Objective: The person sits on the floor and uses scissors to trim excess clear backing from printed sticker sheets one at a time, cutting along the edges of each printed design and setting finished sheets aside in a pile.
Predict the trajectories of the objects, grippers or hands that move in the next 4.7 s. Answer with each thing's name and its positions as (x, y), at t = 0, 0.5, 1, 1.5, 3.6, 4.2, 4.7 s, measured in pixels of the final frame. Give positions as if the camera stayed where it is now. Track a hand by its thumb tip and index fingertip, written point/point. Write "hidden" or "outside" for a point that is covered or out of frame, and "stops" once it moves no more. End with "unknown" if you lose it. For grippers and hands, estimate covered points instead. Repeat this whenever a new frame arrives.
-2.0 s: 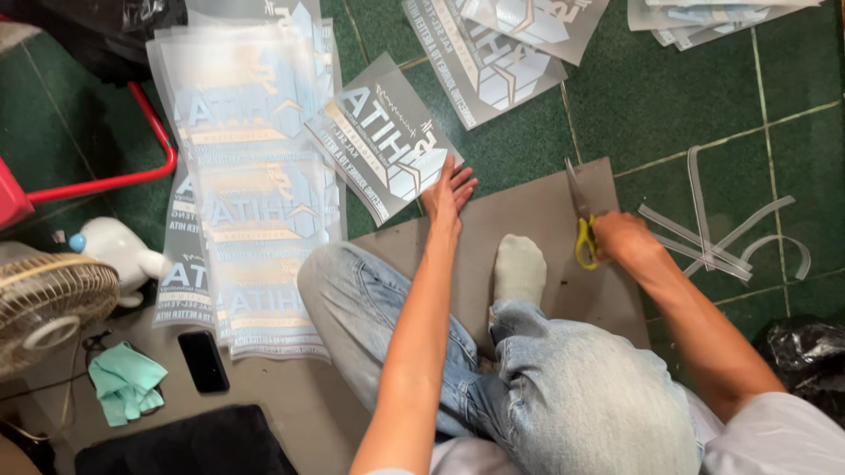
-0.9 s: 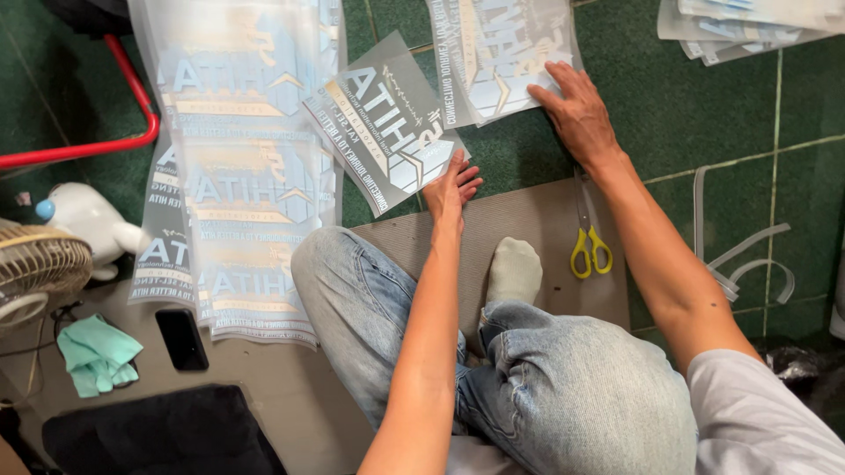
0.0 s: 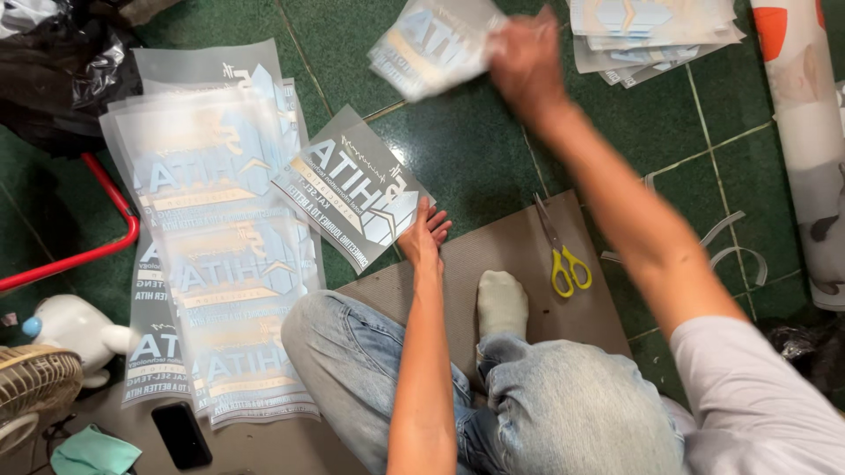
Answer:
yellow-handled scissors: (560, 251) (560, 251) (560, 251) (560, 251) (560, 251) (560, 251) (537, 248)
single printed sticker sheet: (354, 189) (350, 194) (368, 195) (367, 196) (400, 154) (384, 151) (395, 156)
left hand: (426, 198)/(434, 208) (421, 205)/(431, 214) (437, 227)/(446, 228) (334, 231)/(318, 229) unknown

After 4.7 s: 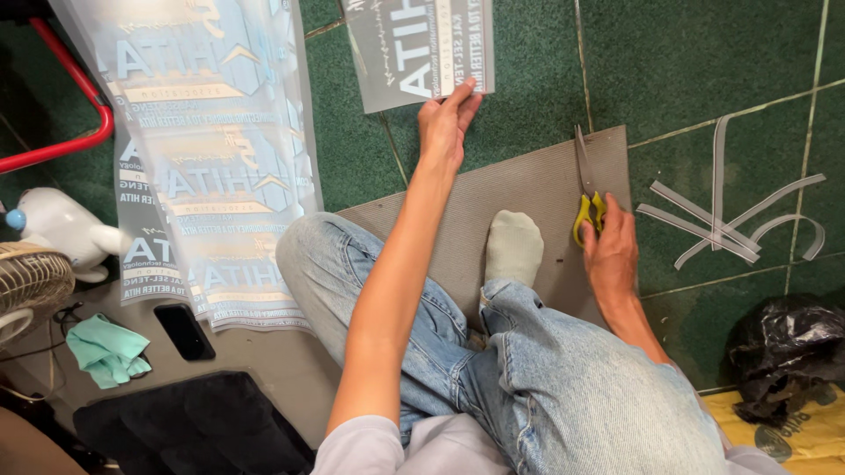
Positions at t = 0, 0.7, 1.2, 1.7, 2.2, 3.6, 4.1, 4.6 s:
yellow-handled scissors: (586, 193) (547, 179) (528, 175) (529, 172) (529, 171) (528, 163) (533, 154) (532, 146)
single printed sticker sheet: (420, 45) (435, 68) (442, 78) (443, 78) (445, 77) stops
left hand: (470, 80)/(466, 72) (494, 108)/(491, 96) (506, 120)/(499, 110) (506, 121)/(500, 111) (509, 120)/(502, 112) (511, 125)/(508, 121) (517, 132)/(512, 133) (517, 134)/(512, 136)
right hand: (585, 227)/(609, 198) (538, 205)/(530, 186) (516, 195)/(513, 178) (514, 193)/(513, 177) (515, 191)/(513, 178) (514, 185)/(513, 177) (518, 177)/(518, 170) (518, 169)/(517, 163)

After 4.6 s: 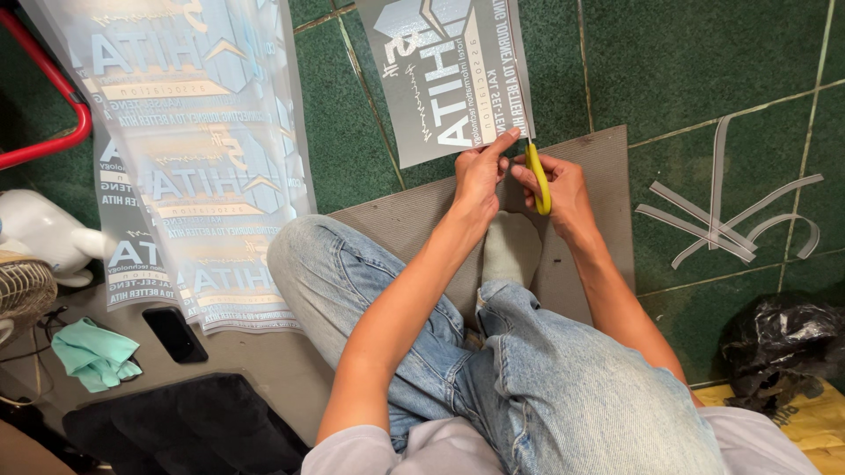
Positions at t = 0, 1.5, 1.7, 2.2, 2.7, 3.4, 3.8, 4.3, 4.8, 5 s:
yellow-handled scissors: (531, 146) (537, 124) (536, 121) (538, 114) (541, 106) (543, 97) (543, 91) (543, 82) (544, 75) (544, 72)
single printed sticker sheet: (445, 74) (455, 79) (455, 78) (459, 82) (462, 85) (465, 84) stops
left hand: (514, 133)/(509, 135) (523, 146)/(519, 145) (523, 147)/(519, 146) (528, 150)/(522, 147) (531, 154)/(524, 151) (533, 155)/(526, 150) (534, 157)/(527, 152) stops
right hand: (516, 169)/(515, 163) (524, 145)/(520, 148) (524, 143)/(519, 144) (526, 138)/(521, 135) (527, 129)/(523, 126) (530, 114)/(526, 111) (530, 110)/(526, 106) (528, 101)/(524, 97) (527, 92)/(522, 90) (530, 87)/(525, 86)

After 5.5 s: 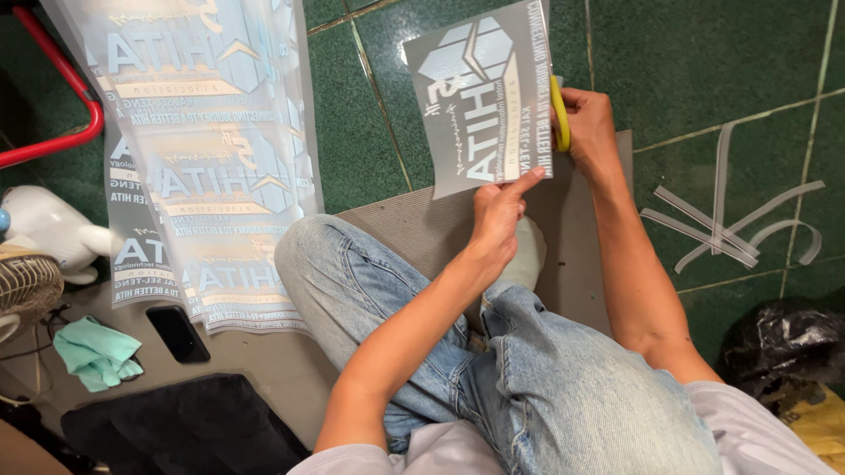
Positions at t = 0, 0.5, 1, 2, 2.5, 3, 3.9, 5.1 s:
yellow-handled scissors: (554, 86) (594, 241) (598, 230) (598, 230) (598, 230) (598, 230) (596, 234) (487, 135)
single printed sticker sheet: (481, 100) (446, 125) (450, 154) (510, 139) hidden hidden hidden hidden
long sheet of several sticker prints: (209, 158) (209, 158) (209, 158) (209, 158) (243, 134) (245, 126) (381, 60) (382, 61)
left hand: (539, 174)/(532, 168) (494, 197)/(490, 194) (475, 212)/(487, 215) (538, 233)/(530, 224) (283, 111)/(222, 92) (254, 111)/(254, 114) (460, 96)/(464, 68) (431, 70)/(442, 76)
right hand: (538, 104)/(539, 101) (582, 283)/(603, 278) (555, 214)/(565, 190) (573, 136)/(569, 102) outside outside/(742, 30) (589, 271)/(612, 246) (468, 161)/(466, 149)

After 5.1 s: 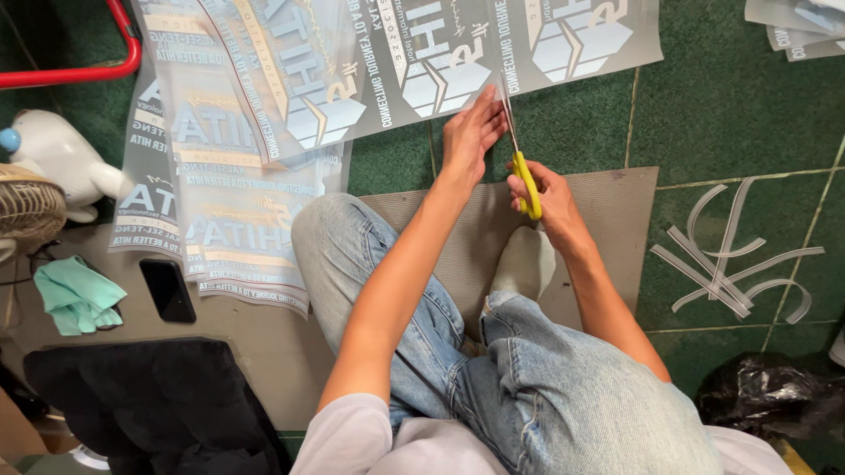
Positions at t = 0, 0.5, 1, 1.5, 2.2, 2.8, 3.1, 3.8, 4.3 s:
yellow-handled scissors: (518, 156) (514, 151) (514, 151) (515, 135) (514, 108) (518, 75) (519, 63) (518, 32) (528, 7)
long sheet of several sticker prints: (433, 63) (429, 65) (429, 64) (433, 61) (437, 62) (439, 63) (440, 64) (440, 67) (370, 70)
left hand: (492, 84)/(498, 92) (495, 88)/(500, 93) (495, 92)/(500, 95) (499, 92)/(504, 98) (501, 97)/(507, 101) (503, 101)/(511, 111) (503, 104)/(511, 108) (507, 110)/(513, 111) (497, 109)/(503, 112)
right hand: (510, 179)/(507, 167) (504, 173)/(505, 164) (502, 174)/(505, 163) (503, 162)/(519, 152) (504, 129)/(516, 125) (510, 95)/(520, 87) (508, 78)/(521, 74) (499, 30)/(513, 25) outside

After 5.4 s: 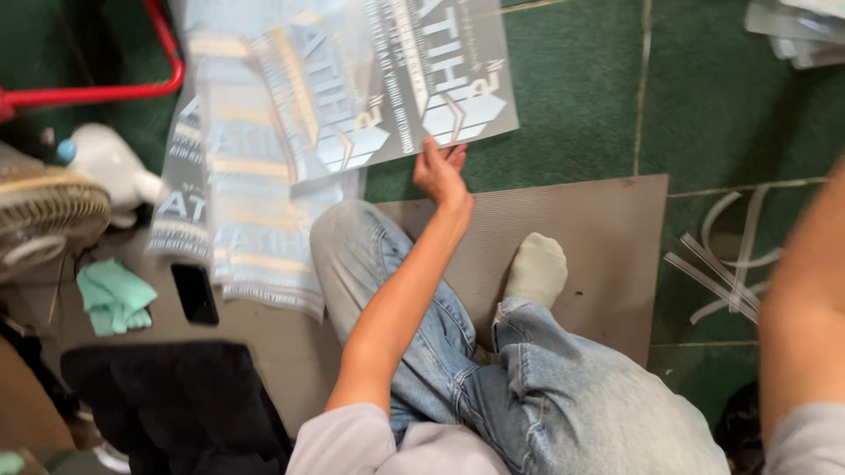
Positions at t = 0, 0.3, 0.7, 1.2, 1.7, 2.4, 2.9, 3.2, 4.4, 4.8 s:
yellow-handled scissors: hidden hidden (719, 157) (560, 219) (542, 192) (545, 190) (546, 165) (547, 151) (545, 110) (546, 91)
long sheet of several sticker prints: (389, 82) (413, 85) (506, 72) (514, 79) (523, 83) (524, 86) (530, 89) (529, 91) (527, 92) (515, 94)
left hand: (424, 134)/(437, 132) (456, 131)/(468, 131) (532, 121)/(543, 123) (514, 132)/(518, 135) (524, 143)/(525, 147) (526, 143)/(526, 152) (529, 146)/(524, 161) (533, 147)/(529, 164) (535, 152)/(532, 164) (538, 157)/(536, 171)

